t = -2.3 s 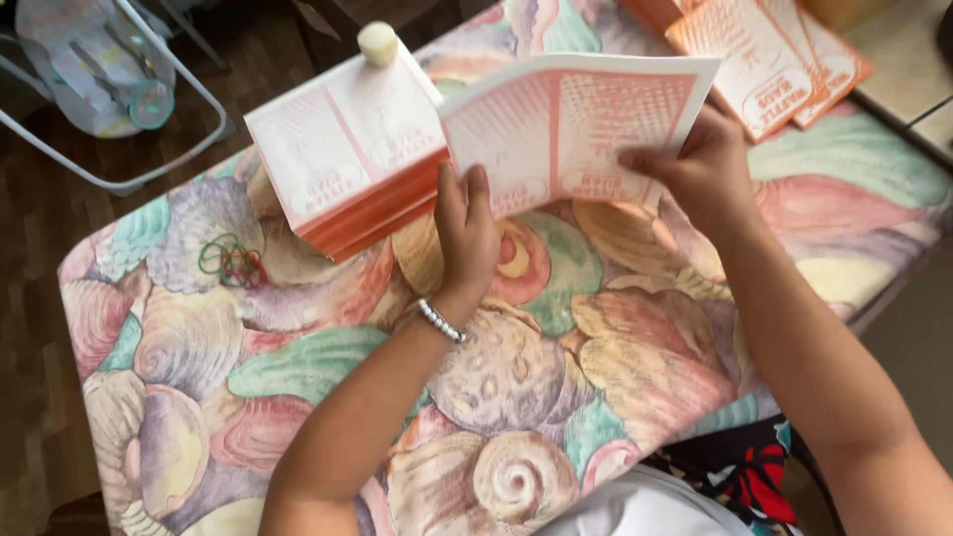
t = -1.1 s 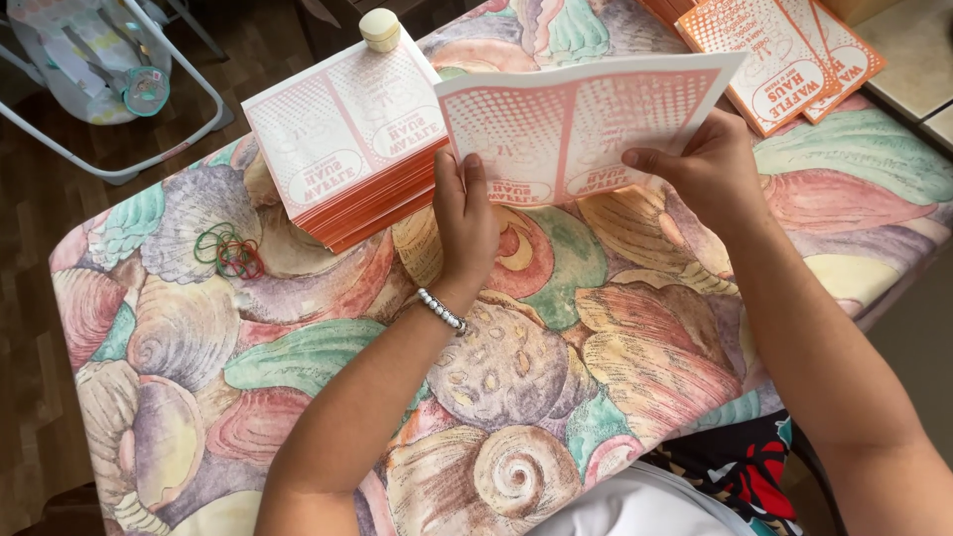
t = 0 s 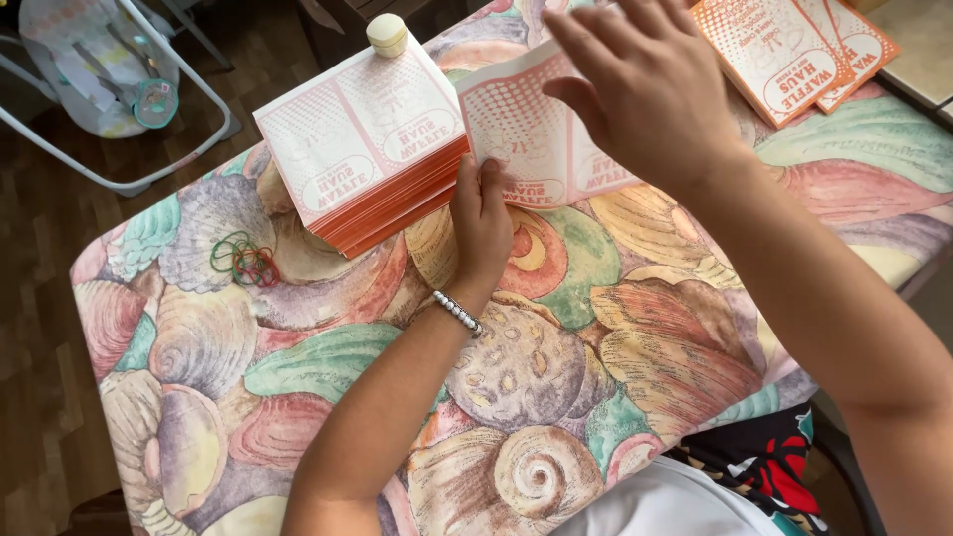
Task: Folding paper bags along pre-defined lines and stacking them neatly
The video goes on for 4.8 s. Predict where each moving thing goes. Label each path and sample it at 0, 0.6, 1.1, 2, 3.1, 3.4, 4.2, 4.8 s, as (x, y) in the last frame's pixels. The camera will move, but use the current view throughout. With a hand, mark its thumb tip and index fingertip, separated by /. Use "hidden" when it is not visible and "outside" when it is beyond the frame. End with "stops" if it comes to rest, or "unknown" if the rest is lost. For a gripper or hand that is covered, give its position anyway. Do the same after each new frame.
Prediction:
orange and white Waffle Haus paper bag sheet: (563, 127) (557, 140) (595, 259) (588, 287) (586, 288) (589, 288) (584, 292) (584, 295)
left hand: (490, 164)/(502, 176) (493, 171)/(501, 188) (530, 267)/(534, 287) (490, 245)/(495, 242) (479, 244)/(494, 233) (484, 240)/(494, 230) (492, 246)/(492, 240) (500, 248)/(478, 266)
right hand: (541, 78)/(553, 15) (538, 80)/(564, 52) (587, 167)/(601, 171) (530, 241)/(541, 236) (549, 225)/(526, 225) (547, 224)/(540, 225) (571, 234)/(540, 232) (554, 250)/(538, 241)

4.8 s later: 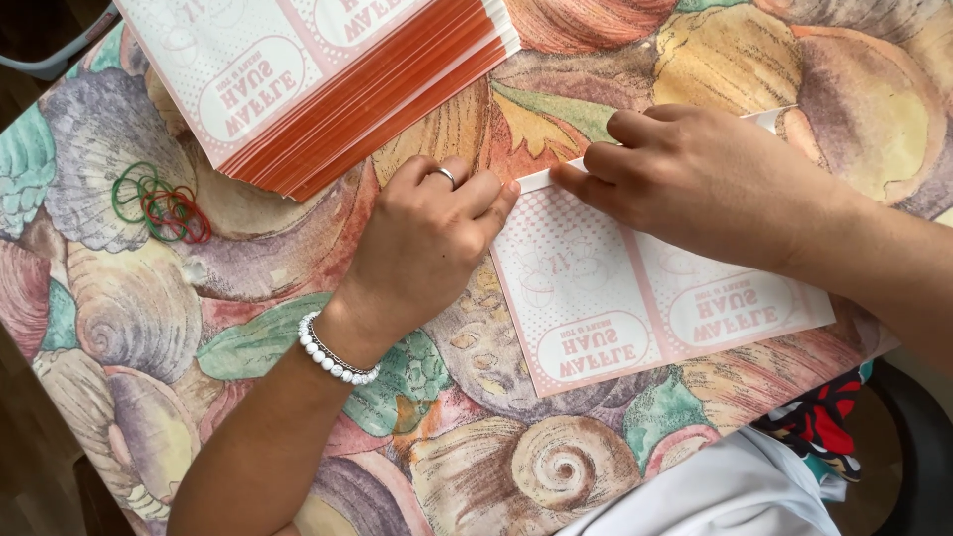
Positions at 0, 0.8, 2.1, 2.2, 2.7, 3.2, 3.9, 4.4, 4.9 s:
left hand: (518, 190)/(484, 216) (497, 187)/(512, 186) (473, 212)/(458, 216) (480, 199)/(470, 195) (523, 238)/(537, 176) (547, 212)/(571, 161) (567, 216)/(581, 164) (549, 212)/(575, 161) (519, 214)/(530, 169)
right hand: (597, 183)/(573, 168) (617, 177)/(554, 161) (619, 173)/(566, 172) (616, 173)/(567, 172) (598, 172)/(624, 178) (646, 148)/(666, 163) (756, 121)/(761, 130) (633, 168)/(621, 165) (692, 141)/(667, 150)

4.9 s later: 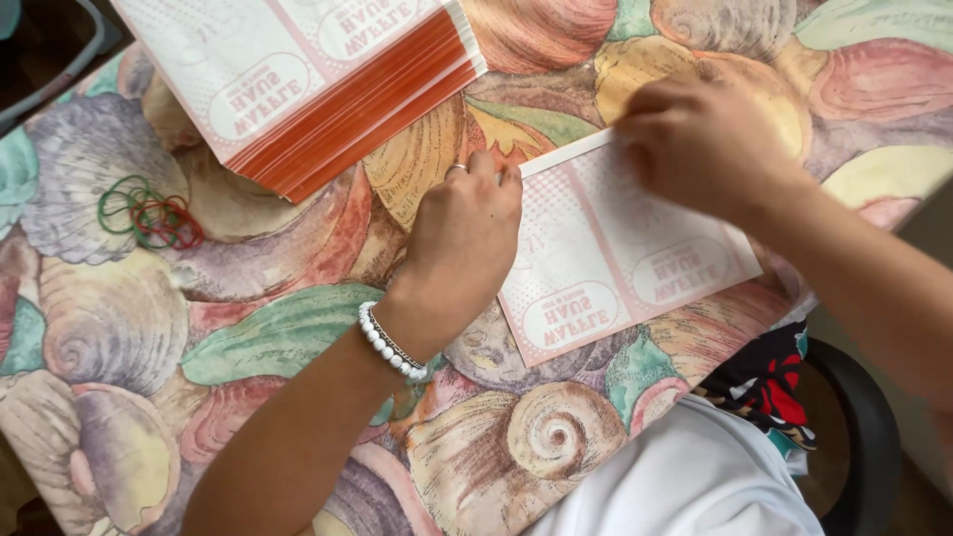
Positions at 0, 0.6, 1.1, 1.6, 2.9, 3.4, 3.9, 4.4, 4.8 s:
orange and white Waffle Haus paper bag sheet: (605, 238) (602, 235) (598, 232) (690, 94) (593, 242) (586, 241) (591, 244) stops
left hand: (499, 205)/(505, 167) (554, 191)/(509, 164) (599, 190)/(571, 152) (595, 119)/(557, 168) (452, 234)/(434, 218) (494, 259)/(444, 220) stops
right hand: (634, 136)/(615, 147) (658, 124)/(629, 124) (724, 57)/(703, 47) outside (447, 188)/(438, 181) (441, 199)/(439, 196) (451, 204)/(453, 201) (493, 191)/(499, 197) (488, 196)/(508, 201)

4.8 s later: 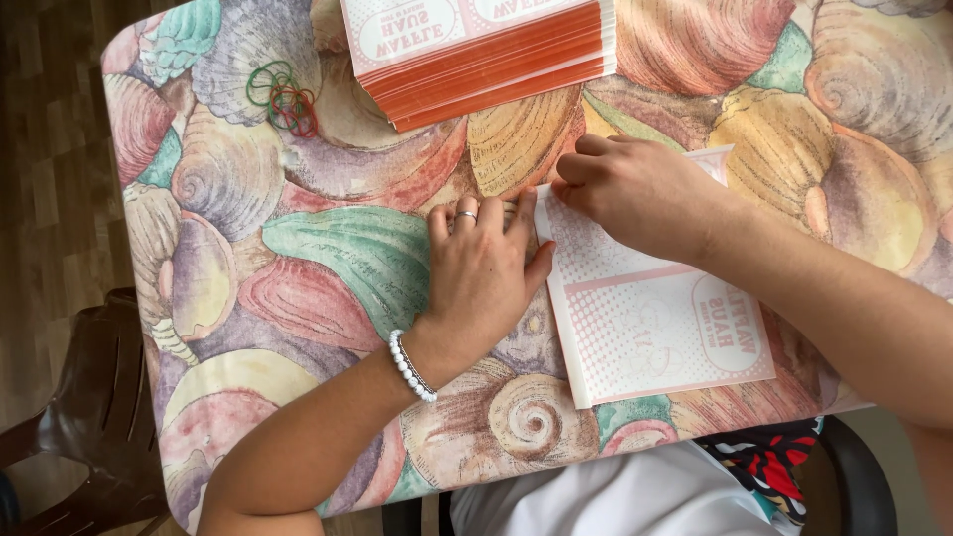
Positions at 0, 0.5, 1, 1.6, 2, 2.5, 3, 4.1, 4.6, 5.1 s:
orange and white Waffle Haus paper bag sheet: (649, 274) (651, 276) (652, 270) (650, 277) (656, 276) (656, 274) (658, 278) (659, 275) (657, 236) (696, 141)
left hand: (554, 251)/(530, 191) (550, 242)/(550, 159) (556, 245)/(576, 165) (553, 225)/(580, 179) (558, 211)/(593, 178) (574, 220)/(601, 175) (586, 206)/(612, 169) (593, 204)/(581, 172) (591, 163)/(579, 160) (593, 159)/(602, 137)
right hand: (572, 191)/(588, 203) (574, 186)/(581, 197) (659, 172)/(650, 165) (655, 182)/(623, 167) (661, 180)/(623, 172) (692, 169)/(681, 170) (718, 166)/(684, 163) (734, 144)/(730, 150) (786, 111)/(742, 46) (746, 118)/(762, 79)

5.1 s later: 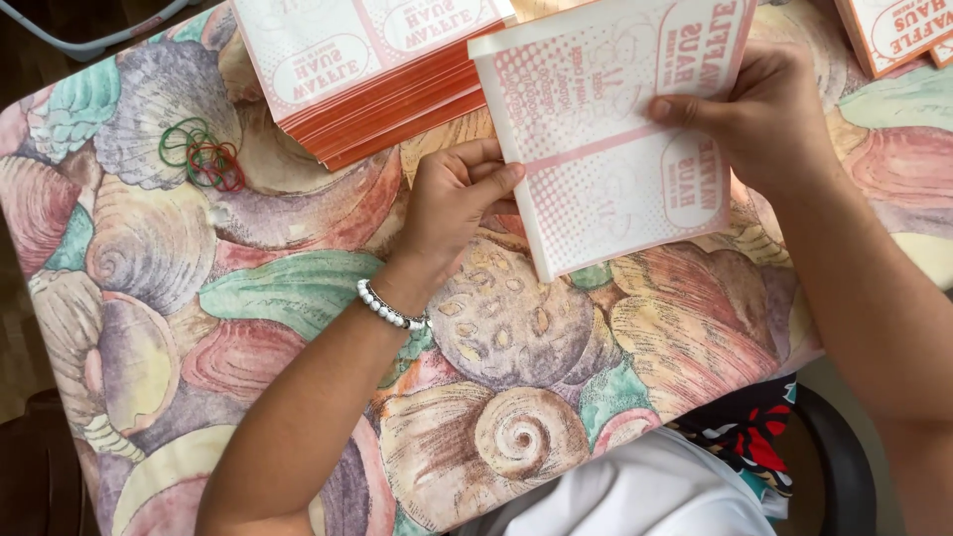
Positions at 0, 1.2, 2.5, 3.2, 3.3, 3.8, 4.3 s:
orange and white Waffle Haus paper bag sheet: (614, 141) (586, 209) (547, 194) (566, 195) (576, 201) (586, 230) (590, 239)
left hand: (523, 172)/(528, 150) (578, 183)/(577, 135) (499, 149)/(499, 142) (501, 161)/(499, 160) (510, 173)/(517, 168) (527, 185)/(520, 177) (537, 194)/(531, 190)
right hand: (653, 114)/(659, 77) (562, 198)/(552, 121) (593, 220)/(614, 169) (633, 156)/(655, 140) (650, 155)/(673, 139) (666, 173)/(685, 137) (699, 179)/(712, 138)

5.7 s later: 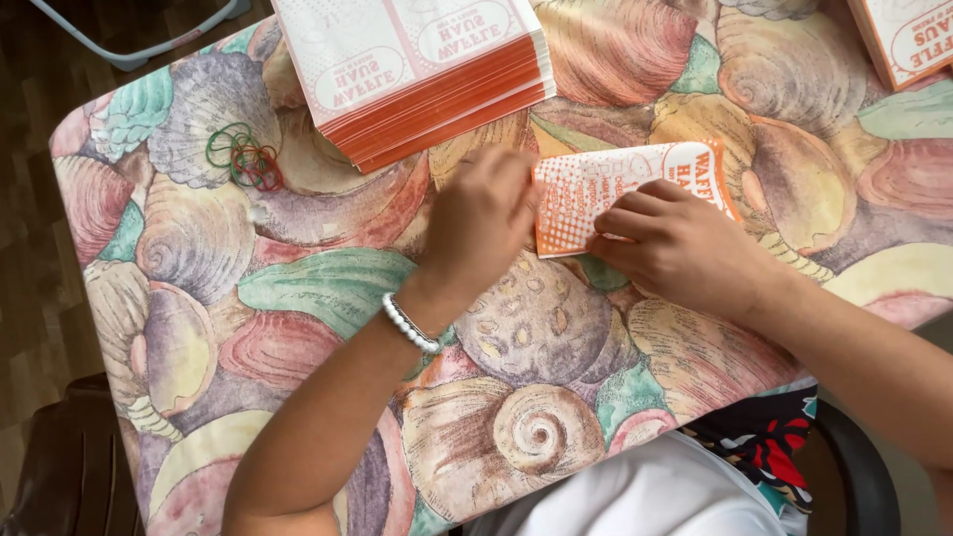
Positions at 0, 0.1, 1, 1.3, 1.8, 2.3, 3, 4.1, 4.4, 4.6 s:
orange and white Waffle Haus paper bag sheet: (625, 194) (624, 195) (631, 202) (636, 204) (635, 203) (628, 204) (631, 204) (633, 205) (633, 205) (647, 216)
left hand: (543, 188)/(544, 161) (564, 213)/(573, 181) (570, 247)/(581, 180) (574, 248)/(584, 178) (570, 247)/(585, 180) (586, 256)/(591, 178) (578, 246)/(587, 177) (555, 189)/(548, 166) (559, 187)/(542, 170) (585, 183)/(577, 167)
right hand: (594, 250)/(598, 250) (599, 257)/(600, 253) (663, 260)/(645, 249) (675, 261)/(653, 250) (698, 256)/(683, 243) (580, 186)/(584, 176) (657, 270)/(642, 256) (659, 170)/(649, 152) (657, 170)/(648, 157) (635, 171)/(637, 123)

